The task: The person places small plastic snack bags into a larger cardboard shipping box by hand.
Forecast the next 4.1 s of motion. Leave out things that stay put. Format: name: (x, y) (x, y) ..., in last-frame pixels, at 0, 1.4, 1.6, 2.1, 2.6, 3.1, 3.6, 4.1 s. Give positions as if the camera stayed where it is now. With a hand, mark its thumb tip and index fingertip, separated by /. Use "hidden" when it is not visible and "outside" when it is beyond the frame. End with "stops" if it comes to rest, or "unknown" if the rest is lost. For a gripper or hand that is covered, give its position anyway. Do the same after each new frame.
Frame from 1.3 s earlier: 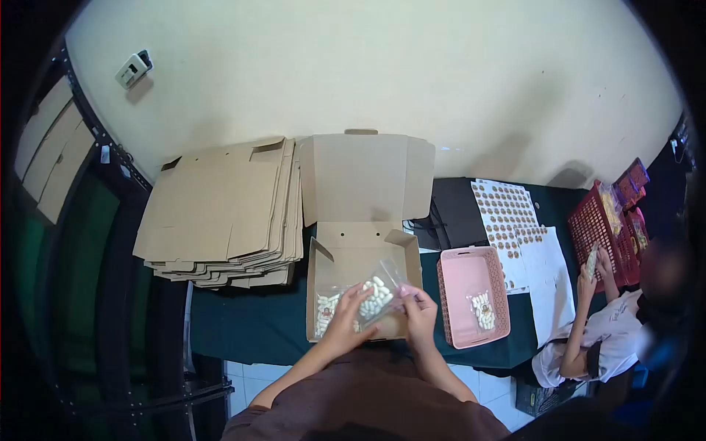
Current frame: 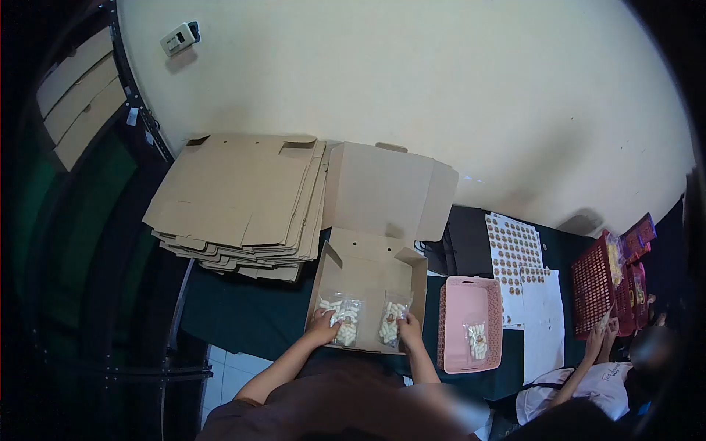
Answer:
clear bag of white snacks: (392, 321) (377, 315) (374, 317) (364, 324) (360, 323) (364, 317) (363, 324) (363, 324)
left hand: (341, 322)/(334, 312) (340, 328)/(334, 312) (341, 328)/(336, 313) (341, 328)/(333, 314) (338, 332)/(327, 313) (378, 327)/(377, 309) (455, 343)/(461, 337) (475, 341)/(474, 340)
right hand: (399, 317)/(399, 314) (358, 324)/(363, 322) (362, 324)/(378, 308) (373, 326)/(377, 310) (370, 331)/(374, 320) (422, 318)/(421, 310) (482, 341)/(484, 334) (475, 344)/(478, 340)

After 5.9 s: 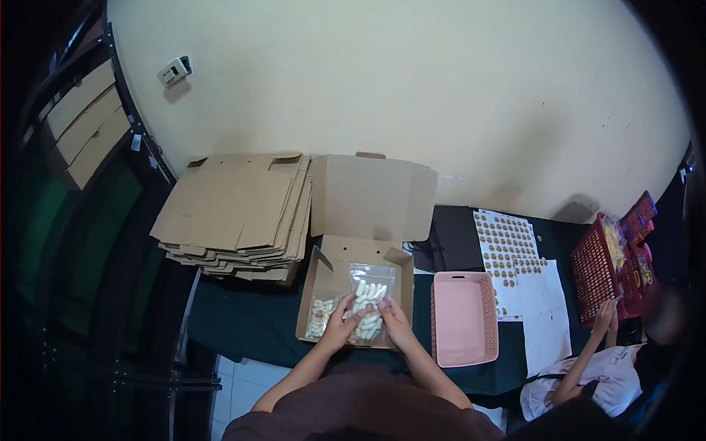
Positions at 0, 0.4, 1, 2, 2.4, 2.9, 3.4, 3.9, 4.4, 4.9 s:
clear bag of white snacks: (370, 304) (362, 311) (358, 307) (359, 311) (361, 312) (356, 306) (356, 306) (358, 315) (343, 323) (360, 295)
left hand: (363, 312)/(360, 297) (355, 325)/(354, 307) (358, 319)/(353, 301) (356, 316)/(352, 300) (357, 322)/(352, 298) (353, 316)/(350, 296) (347, 309)/(349, 297) (353, 328)/(353, 307) (331, 298)/(344, 304) (346, 313)/(346, 285)
right hand: (378, 304)/(376, 294) (363, 314)/(360, 308) (369, 311)/(367, 306) (366, 313)/(363, 309) (360, 315)/(361, 309) (362, 305)/(359, 300) (356, 307)/(355, 301) (373, 299)/(371, 298) (365, 313)/(358, 313) (353, 310)/(349, 292)

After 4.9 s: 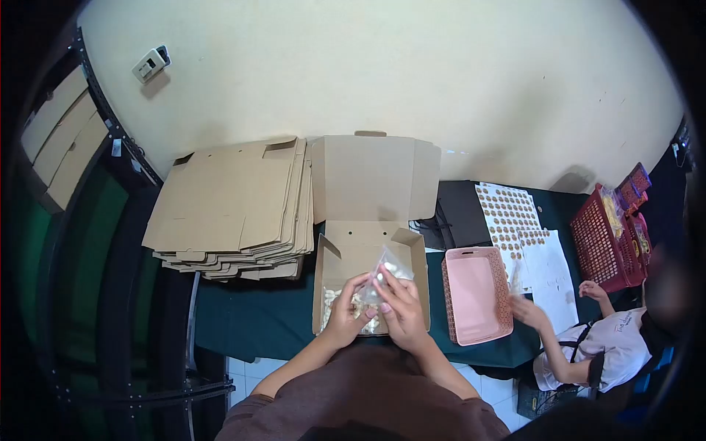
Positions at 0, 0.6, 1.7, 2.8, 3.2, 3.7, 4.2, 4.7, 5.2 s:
clear bag of white snacks: (382, 284) (383, 316) (387, 307) (389, 308) (389, 308) (389, 308) (389, 308) hidden hidden
clear bag of white snacks: hidden (491, 312) (491, 312) (491, 312) (490, 305) (481, 309) (453, 288) (390, 296) (410, 298)
left hand: (376, 309)/(370, 277) (366, 303)/(373, 297) (368, 296)/(366, 271) (393, 312)/(391, 300) (476, 320)/(481, 315) (473, 307)/(460, 290) (452, 287)/(446, 280) (384, 297)/(378, 286) (401, 298)/(399, 289)
right hand: (382, 304)/(376, 285) (394, 293)/(385, 291) (391, 304)/(386, 297) (433, 298)/(436, 287) (489, 318)/(495, 309) (483, 315)/(491, 302) (454, 292)/(448, 280) (395, 297)/(386, 289) (414, 298)/(405, 287)

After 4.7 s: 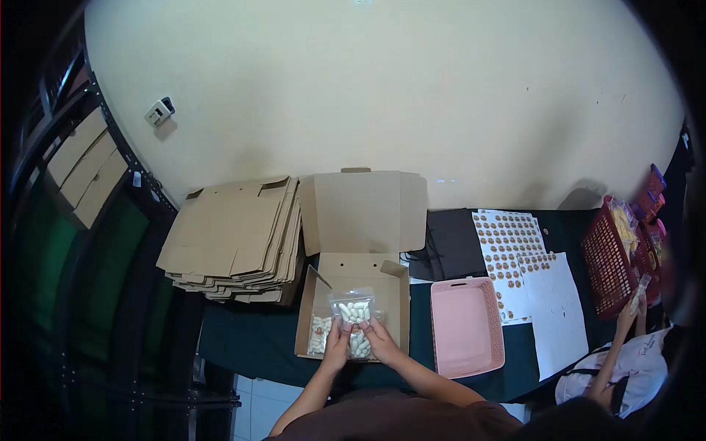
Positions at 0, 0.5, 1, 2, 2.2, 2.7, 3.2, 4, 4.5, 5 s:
clear bag of white snacks: (356, 324) (371, 328) (371, 327) (363, 320) stops
left hand: (348, 325)/(348, 315) (361, 327)/(363, 319) (357, 327)/(364, 316) (362, 329)/(358, 308) (368, 336)/(358, 306) (368, 336)/(356, 305) (365, 334)/(356, 306) (349, 321)/(352, 307) (364, 334)/(353, 307) (362, 328)/(357, 308)
right hand: (360, 326)/(356, 318) (375, 328)/(370, 317) (373, 327)/(367, 317) (369, 320)/(365, 312) (368, 321)/(366, 310) (367, 317)/(364, 308) (371, 317)/(367, 308) (364, 323)/(359, 314) (368, 318)/(364, 312) (371, 319)/(369, 314)

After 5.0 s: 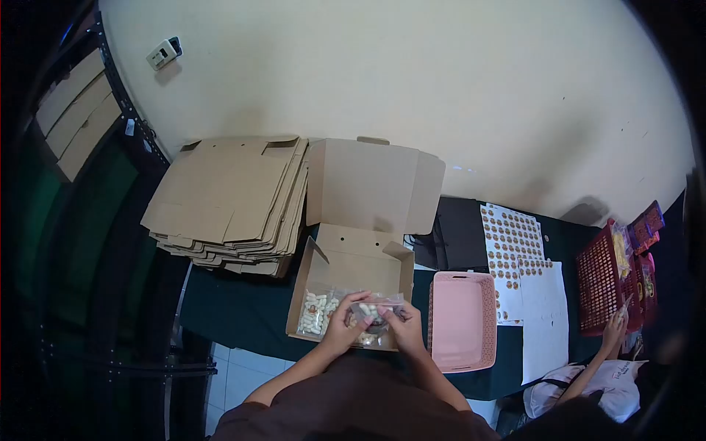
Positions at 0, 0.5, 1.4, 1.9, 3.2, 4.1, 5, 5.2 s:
clear bag of white snacks: (374, 313) (369, 329) (373, 319) (371, 310) (398, 304) (384, 318) (387, 333) (387, 333)
left hand: (372, 318)/(368, 295) (346, 298)/(358, 300) (369, 311)/(374, 305) (369, 307)/(371, 298) (364, 321)/(378, 306) (370, 335)/(376, 325) (458, 337)/(451, 327) (458, 325)/(450, 311)
right hand: (383, 309)/(379, 302) (393, 308)/(380, 308) (386, 309)/(380, 306) (383, 305)/(377, 302) (403, 303)/(410, 298) (386, 328)/(391, 319) (462, 342)/(479, 333) (461, 331)/(465, 326)

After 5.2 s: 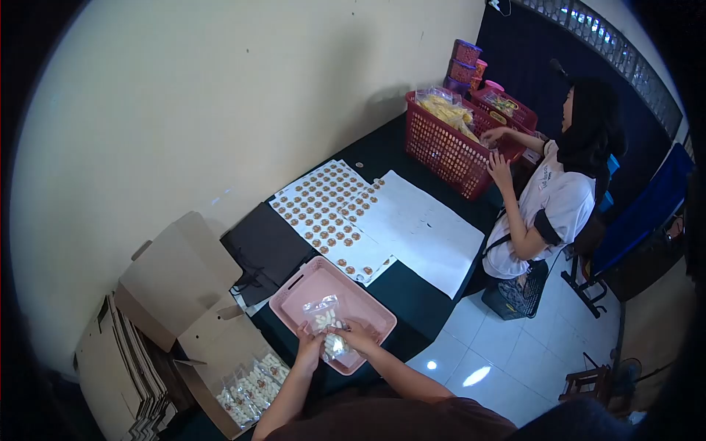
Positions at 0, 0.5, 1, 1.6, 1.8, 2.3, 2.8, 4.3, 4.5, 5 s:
clear bag of white snacks: (329, 329) (244, 357) (201, 392) (208, 381) (206, 387) (209, 393) (203, 392) (204, 400) (211, 399) (210, 400)
left hand: (322, 328)/(309, 321) (245, 360)/(247, 355) (206, 390)/(206, 380) (207, 379)/(211, 369) (207, 386)/(211, 373) (228, 394)/(216, 376) (223, 393)/(210, 378) (223, 401)/(210, 385) (238, 409)/(215, 386) (220, 399)/(213, 384)
right hand: (333, 328)/(335, 319) (257, 352)/(253, 348) (215, 383)/(214, 378) (220, 369)/(217, 366) (221, 377)/(220, 373) (222, 390)/(220, 379) (217, 386)/(216, 379) (214, 392)/(212, 380) (221, 385)/(220, 377) (220, 395)/(217, 386)

